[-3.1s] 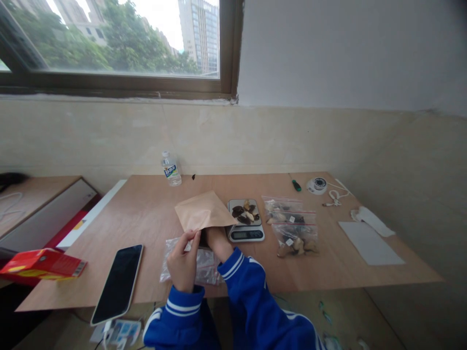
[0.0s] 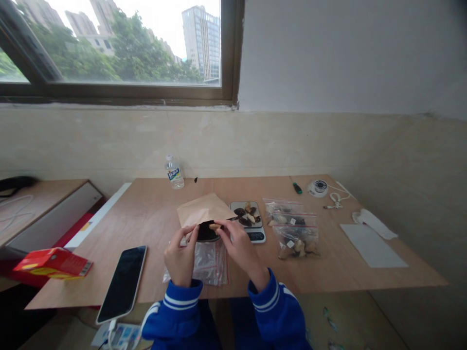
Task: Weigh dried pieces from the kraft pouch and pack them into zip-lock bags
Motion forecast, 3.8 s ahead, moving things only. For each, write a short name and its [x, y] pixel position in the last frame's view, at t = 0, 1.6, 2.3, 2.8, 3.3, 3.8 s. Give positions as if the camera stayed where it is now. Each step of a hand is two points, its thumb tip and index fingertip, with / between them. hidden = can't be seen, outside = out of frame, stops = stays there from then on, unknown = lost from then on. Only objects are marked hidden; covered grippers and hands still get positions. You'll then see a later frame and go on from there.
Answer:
kraft paper pouch with red label: [206, 213] [208, 215] [201, 204] [198, 200] stops
left hand: [197, 230]/[195, 227] [201, 236]/[200, 235] [187, 199]/[174, 194] [190, 224]/[184, 220] [213, 251]/[209, 254] [210, 248]/[209, 256]
right hand: [219, 230]/[214, 222] [199, 224]/[194, 218] [241, 221]/[238, 222] [248, 221]/[247, 216] [271, 247]/[267, 244] [268, 247]/[264, 244]

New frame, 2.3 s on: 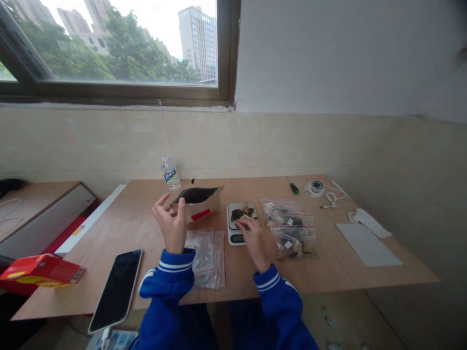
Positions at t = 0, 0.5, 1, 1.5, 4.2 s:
kraft paper pouch with red label: [198, 206] [195, 201] [195, 201] [195, 201] [206, 221]
left hand: [184, 201]/[170, 196] [187, 227]/[180, 223] [211, 254]/[207, 256] [208, 251]/[207, 259] [196, 247]/[196, 247]
right hand: [239, 223]/[236, 223] [246, 222]/[244, 218] [269, 249]/[265, 246] [266, 249]/[262, 246] unknown

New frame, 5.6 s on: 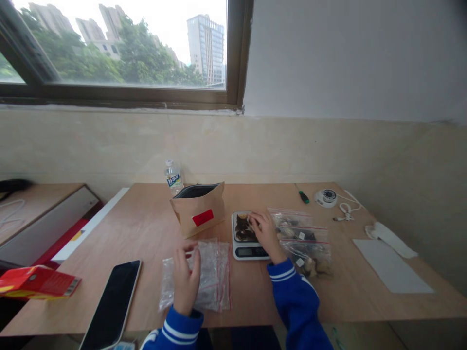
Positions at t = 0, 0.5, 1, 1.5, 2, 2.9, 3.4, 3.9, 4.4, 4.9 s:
clear zip-lock bag: [177, 283] [183, 283] [206, 279] [235, 266] [238, 279] [232, 251] [231, 261] [228, 249] [221, 248] [222, 247]
left hand: [197, 251]/[195, 245] [216, 267]/[215, 273] [221, 267]/[221, 277] [242, 305]/[246, 306] [226, 276]/[227, 269] [224, 260]/[215, 254] [227, 246]/[219, 245] [226, 245]/[219, 237] [216, 247]/[211, 239] [216, 246]/[212, 239]
right hand: [253, 220]/[248, 216] [258, 273]/[251, 270] [223, 278]/[220, 271] [250, 263]/[246, 263] [258, 262]/[256, 257] [264, 244]/[256, 241] [259, 235]/[256, 230] [238, 242]/[240, 244] [236, 237]/[238, 216] [235, 228]/[235, 225]

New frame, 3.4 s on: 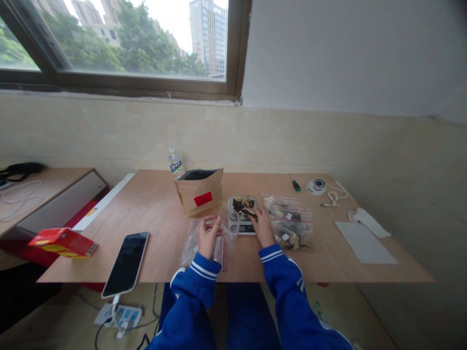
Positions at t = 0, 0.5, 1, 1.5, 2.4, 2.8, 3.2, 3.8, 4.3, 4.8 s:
clear zip-lock bag: [225, 229] [223, 221] [217, 220] [218, 220] [218, 220] [218, 221] [218, 221] [217, 223] [220, 228] [236, 237]
pile of dried brown and tan slices: [244, 207] [239, 209] [239, 208] [236, 209] [219, 222] [220, 223] [220, 223] [217, 222] [223, 233] [238, 241]
left hand: [222, 218]/[215, 218] [221, 217]/[216, 213] [212, 218]/[209, 215] [213, 218]/[210, 215] [212, 220]/[210, 216] [212, 220]/[211, 217] [213, 220]/[211, 217] [210, 223]/[208, 219] [208, 227]/[209, 220] [216, 232]/[217, 228]
right hand: [251, 214]/[250, 210] [232, 215]/[233, 217] [231, 215]/[233, 198] [231, 209]/[231, 207] [239, 197]/[241, 192] [248, 200]/[248, 194] [232, 201]/[228, 198] [219, 206]/[215, 198] [230, 226]/[229, 222] [255, 227]/[246, 223]

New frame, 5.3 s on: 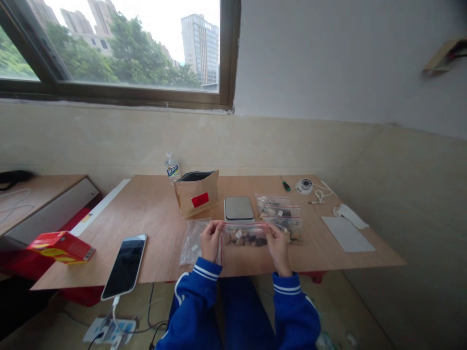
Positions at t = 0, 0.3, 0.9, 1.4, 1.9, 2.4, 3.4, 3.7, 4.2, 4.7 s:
clear zip-lock bag: [244, 234] [244, 238] [245, 238] [243, 239] [244, 241] [246, 242] [245, 242] stops
pile of dried brown and tan slices: [244, 238] [244, 240] [245, 241] [244, 242] [245, 244] [246, 245] [246, 243] [244, 245] stops
left hand: [222, 223]/[224, 225] [224, 228]/[226, 224] [226, 228]/[224, 227] [225, 230]/[223, 229] [229, 233]/[226, 233] [229, 235]/[228, 234] [235, 237]/[235, 237] [238, 239]/[239, 238] [237, 240]/[238, 241] [241, 242]/[241, 242]
right hand: [264, 225]/[259, 226] [263, 230]/[261, 230] [267, 232]/[265, 231] [264, 233]/[263, 231] [261, 234]/[260, 233] [265, 236]/[262, 234] [257, 234]/[256, 222] [243, 236]/[241, 240] [247, 240]/[245, 241] [255, 238]/[252, 245]

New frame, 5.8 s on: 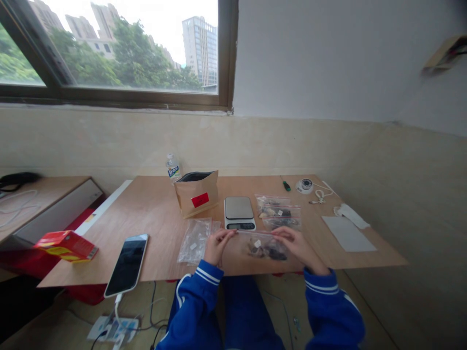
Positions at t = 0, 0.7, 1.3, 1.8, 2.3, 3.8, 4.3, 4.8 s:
kraft paper pouch with red label: [197, 193] [197, 193] [204, 205] [206, 211] [206, 211] [206, 207] stops
clear zip-lock bag: [263, 246] [286, 242] [280, 222] stops
pile of dried brown and tan slices: [265, 251] [286, 246] [280, 227] stops
left hand: [232, 233]/[236, 231] [178, 174]/[174, 171] [198, 209]/[200, 205] [209, 229]/[210, 218] [207, 226]/[209, 215] [199, 210]/[202, 206] [204, 219]/[206, 211] [204, 219]/[204, 210]
right hand: [276, 236]/[272, 235] [278, 238]/[285, 230] [210, 228]/[200, 221] unknown

